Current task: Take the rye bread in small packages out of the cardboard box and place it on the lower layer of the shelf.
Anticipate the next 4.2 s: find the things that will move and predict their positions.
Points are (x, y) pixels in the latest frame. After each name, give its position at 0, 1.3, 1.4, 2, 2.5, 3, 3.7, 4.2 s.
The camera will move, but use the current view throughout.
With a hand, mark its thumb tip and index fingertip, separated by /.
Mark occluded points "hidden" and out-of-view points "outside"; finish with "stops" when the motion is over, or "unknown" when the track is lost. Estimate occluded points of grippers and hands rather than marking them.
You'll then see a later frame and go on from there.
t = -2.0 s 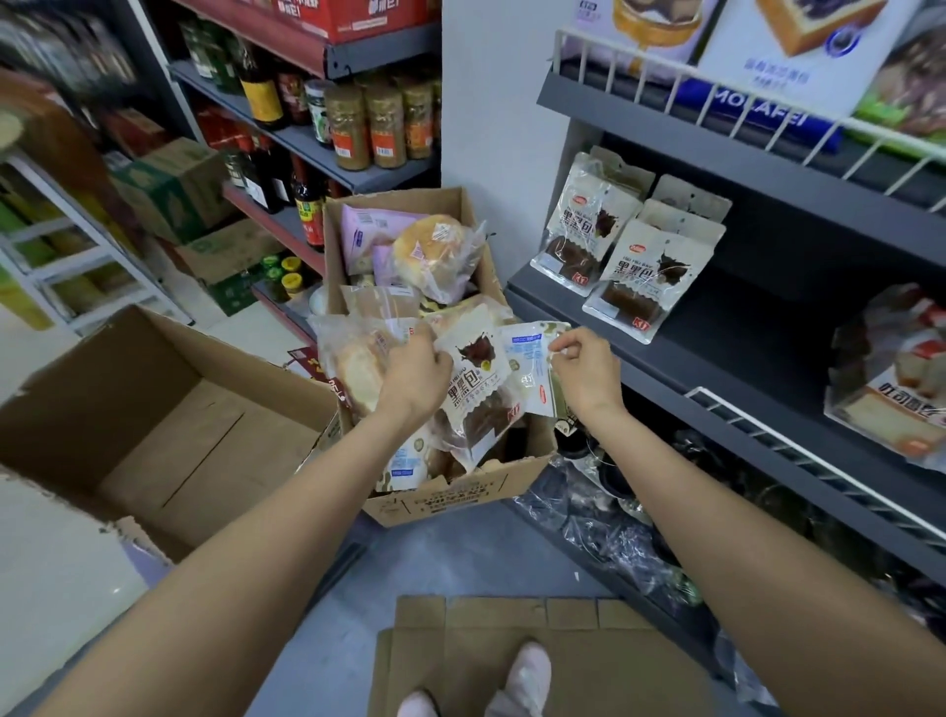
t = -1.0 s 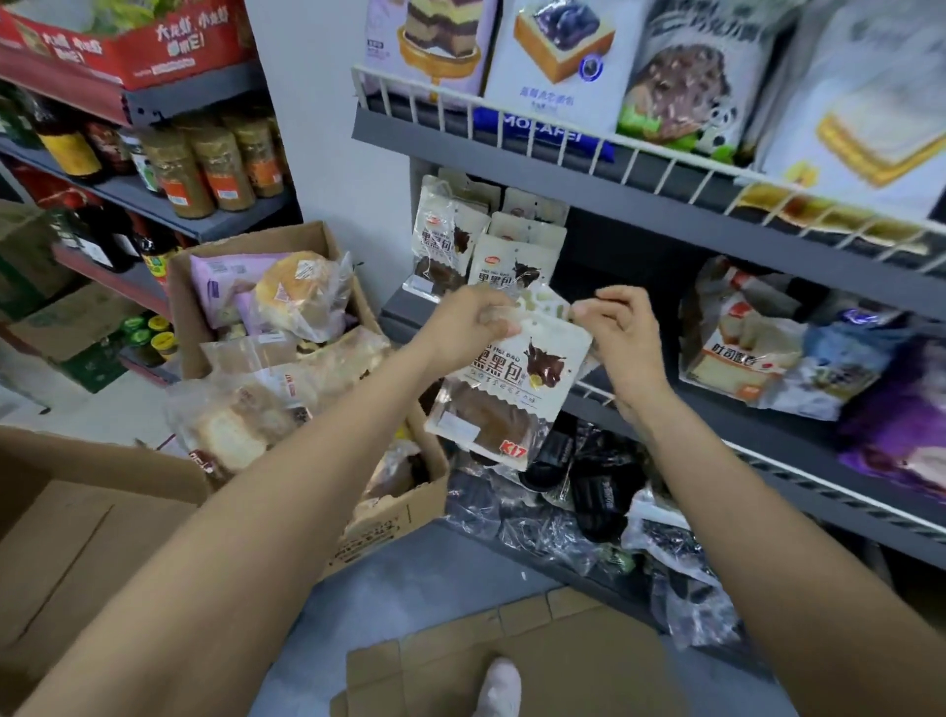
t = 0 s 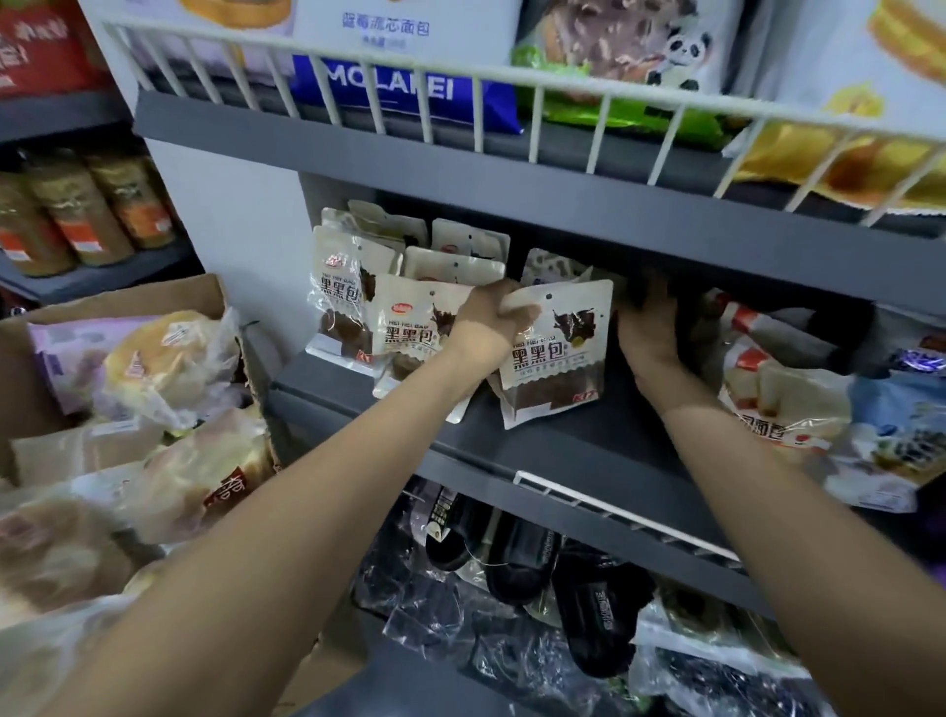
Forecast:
white and brown rye bread packet: (551, 352) (565, 348) (564, 347) (557, 333) (579, 324) stops
small white and blue bread packet: outside outside outside outside outside (21, 691) (549, 365) (522, 371)
left hand: (535, 305)/(536, 303) (510, 368)/(536, 318) (529, 379)/(545, 320) (446, 375)/(461, 366) (37, 606)/(66, 541) outside (454, 432)/(462, 353) (441, 406)/(461, 361)
right hand: (613, 285)/(635, 270) (546, 364)/(573, 313) (571, 372)/(582, 328) (523, 388)/(503, 356) (125, 636)/(129, 557) (26, 716)/(63, 581) (548, 396)/(565, 384) (533, 412)/(574, 337)

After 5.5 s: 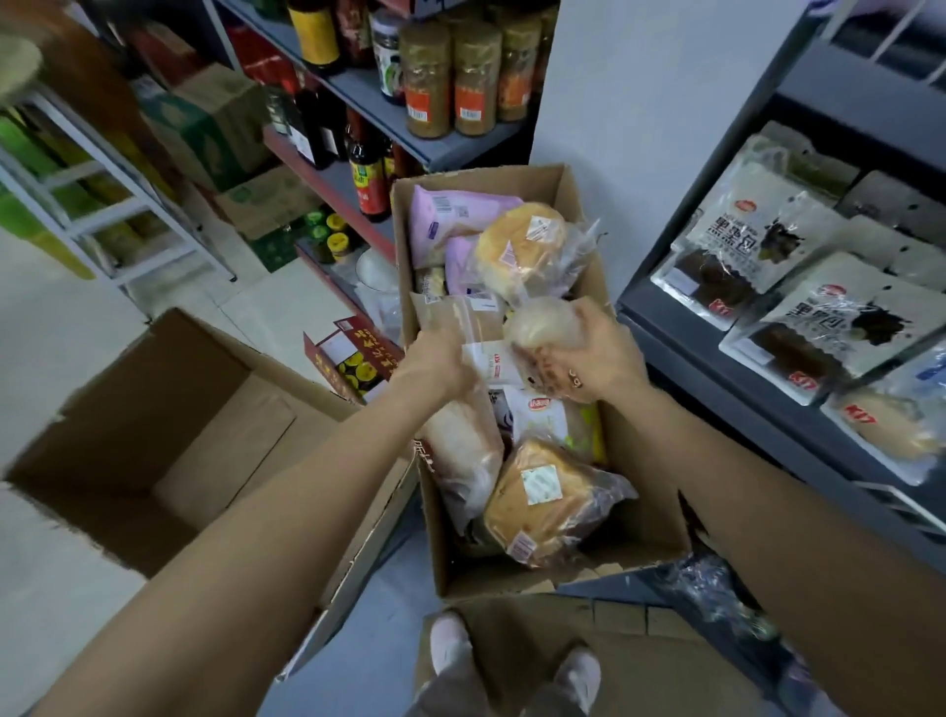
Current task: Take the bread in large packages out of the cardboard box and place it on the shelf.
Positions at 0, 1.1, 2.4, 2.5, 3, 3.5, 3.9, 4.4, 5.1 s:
large bread in clear bag: (461, 441) hidden hidden hidden hidden hidden hidden hidden outside
large bread in clear bag: (547, 343) hidden hidden hidden hidden outside outside hidden hidden

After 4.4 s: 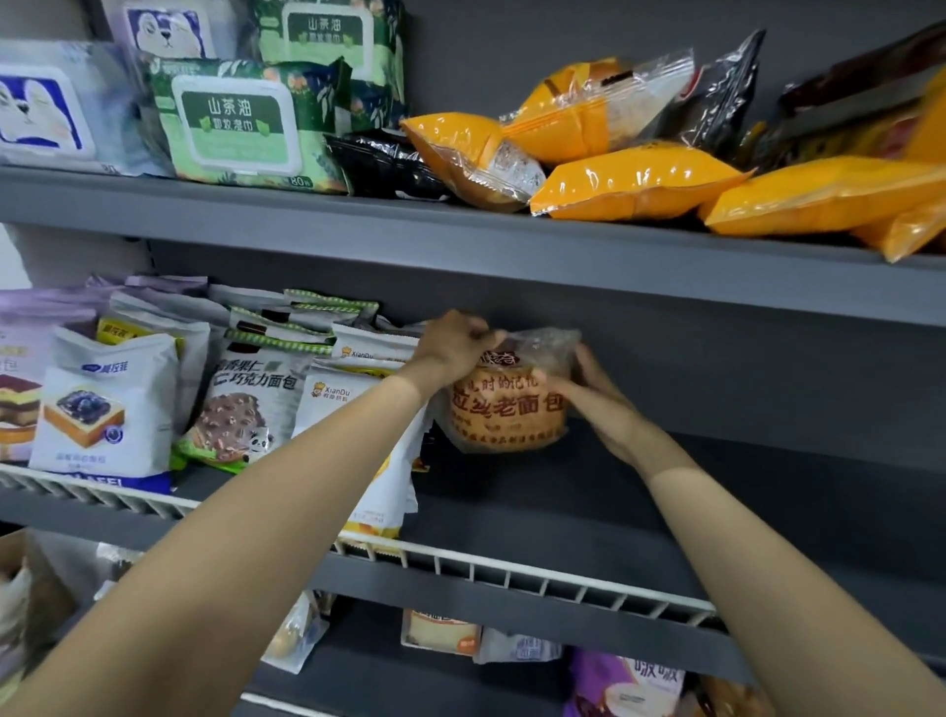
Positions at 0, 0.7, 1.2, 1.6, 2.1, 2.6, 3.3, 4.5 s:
left hand: (503, 328)/(494, 353) (480, 389)/(502, 364) (349, 411)/(360, 407) outside outside outside outside outside
right hand: (532, 369)/(542, 342) (500, 405)/(514, 363) (418, 443)/(402, 433) outside outside outside outside outside/(58, 691)

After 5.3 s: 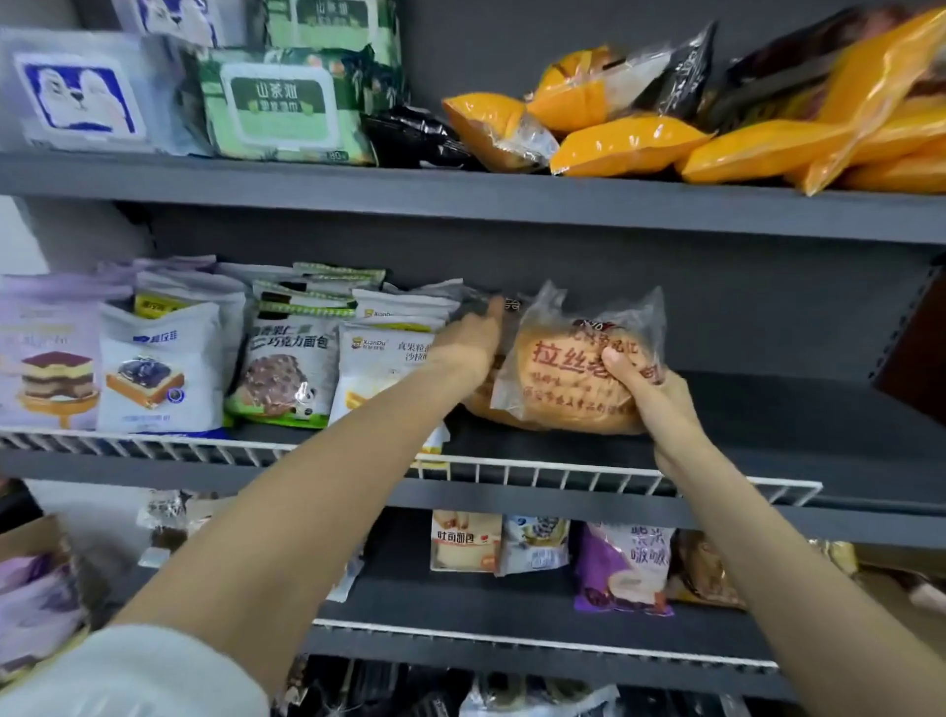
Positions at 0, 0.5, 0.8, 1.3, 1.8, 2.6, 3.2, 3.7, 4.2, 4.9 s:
large bread in clear bag: (585, 373) (539, 389) (508, 410) (483, 419) hidden hidden hidden hidden (503, 402) (503, 402)
large bread in clear bag: (495, 377) (536, 314) (535, 332) stops
white and green pineapple bread bag: outside outside outside outside outside outside outside outside outside (638, 368)
white and green pineapple bread bag: outside outside outside outside outside outside outside outside (4, 588) (743, 373)
left hand: (482, 337)/(491, 307) (480, 340)/(499, 321) (527, 373)/(522, 344) (484, 388)/(479, 347) (12, 589)/(23, 580) outside outside outside outside (665, 399)/(620, 278)
right hand: (603, 353)/(605, 352) (558, 384)/(570, 356) (523, 411)/(575, 318) (512, 399)/(495, 351) (54, 575)/(58, 573) outside/(14, 677) outside outside outside/(62, 469) (771, 360)/(843, 373)

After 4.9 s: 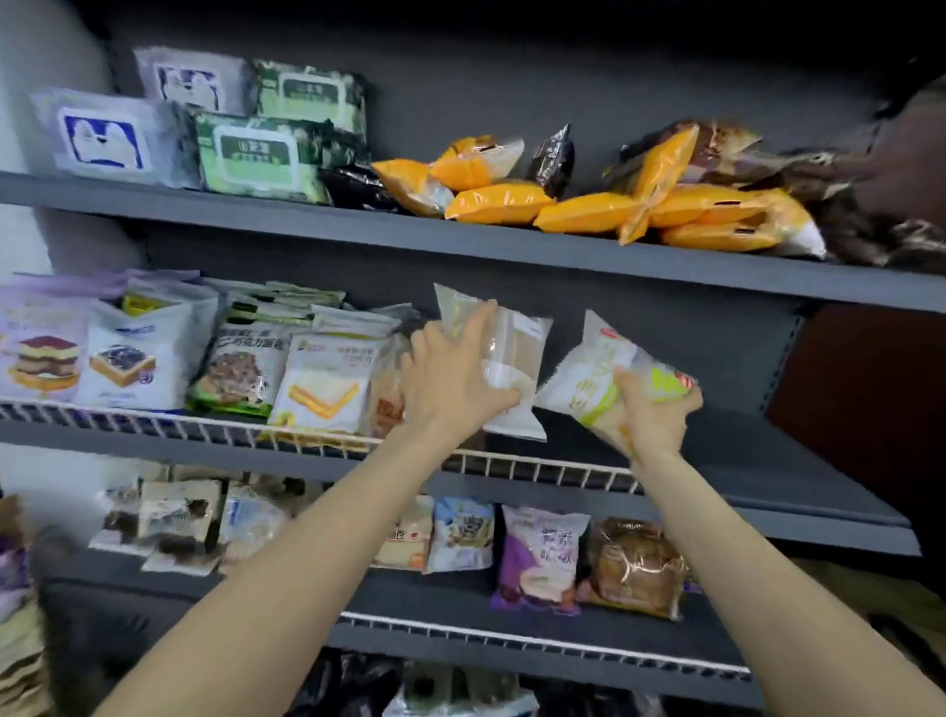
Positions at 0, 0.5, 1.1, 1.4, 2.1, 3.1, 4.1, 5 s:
white and green pineapple bread bag: (500, 362) (531, 342) (533, 363) (543, 356) (578, 348) (552, 378) hidden hidden
white and green pineapple bread bag: (613, 384) (569, 356) (561, 366) (579, 368) hidden hidden hidden hidden
left hand: (519, 387)/(489, 296) (544, 392)/(520, 333) (548, 386)/(531, 325) (565, 366)/(518, 313) (564, 394)/(548, 315) (521, 369)/(523, 333) (77, 516)/(82, 528) outside
right hand: (617, 369)/(682, 385) (549, 354)/(576, 352) (555, 385)/(583, 357) (580, 386)/(581, 322) (593, 358)/(575, 370) (546, 403)/(534, 343) (128, 517)/(115, 520) outside

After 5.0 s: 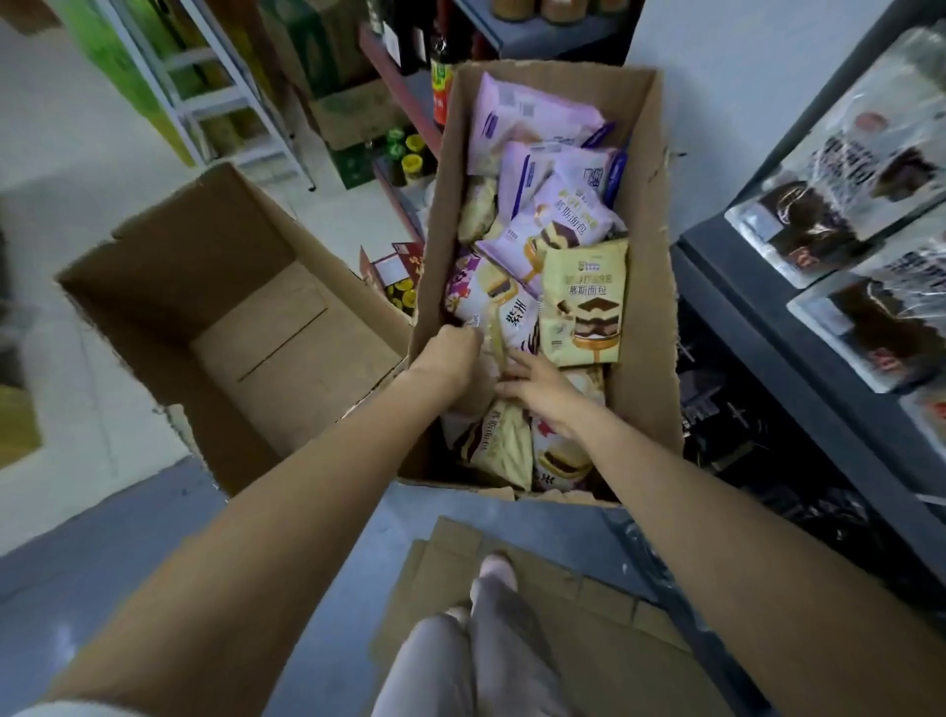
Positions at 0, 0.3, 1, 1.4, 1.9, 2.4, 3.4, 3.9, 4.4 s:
left hand: (466, 348)/(467, 344) (461, 369)/(464, 338) unknown
right hand: (496, 394)/(502, 352) (503, 363)/(497, 368) unknown

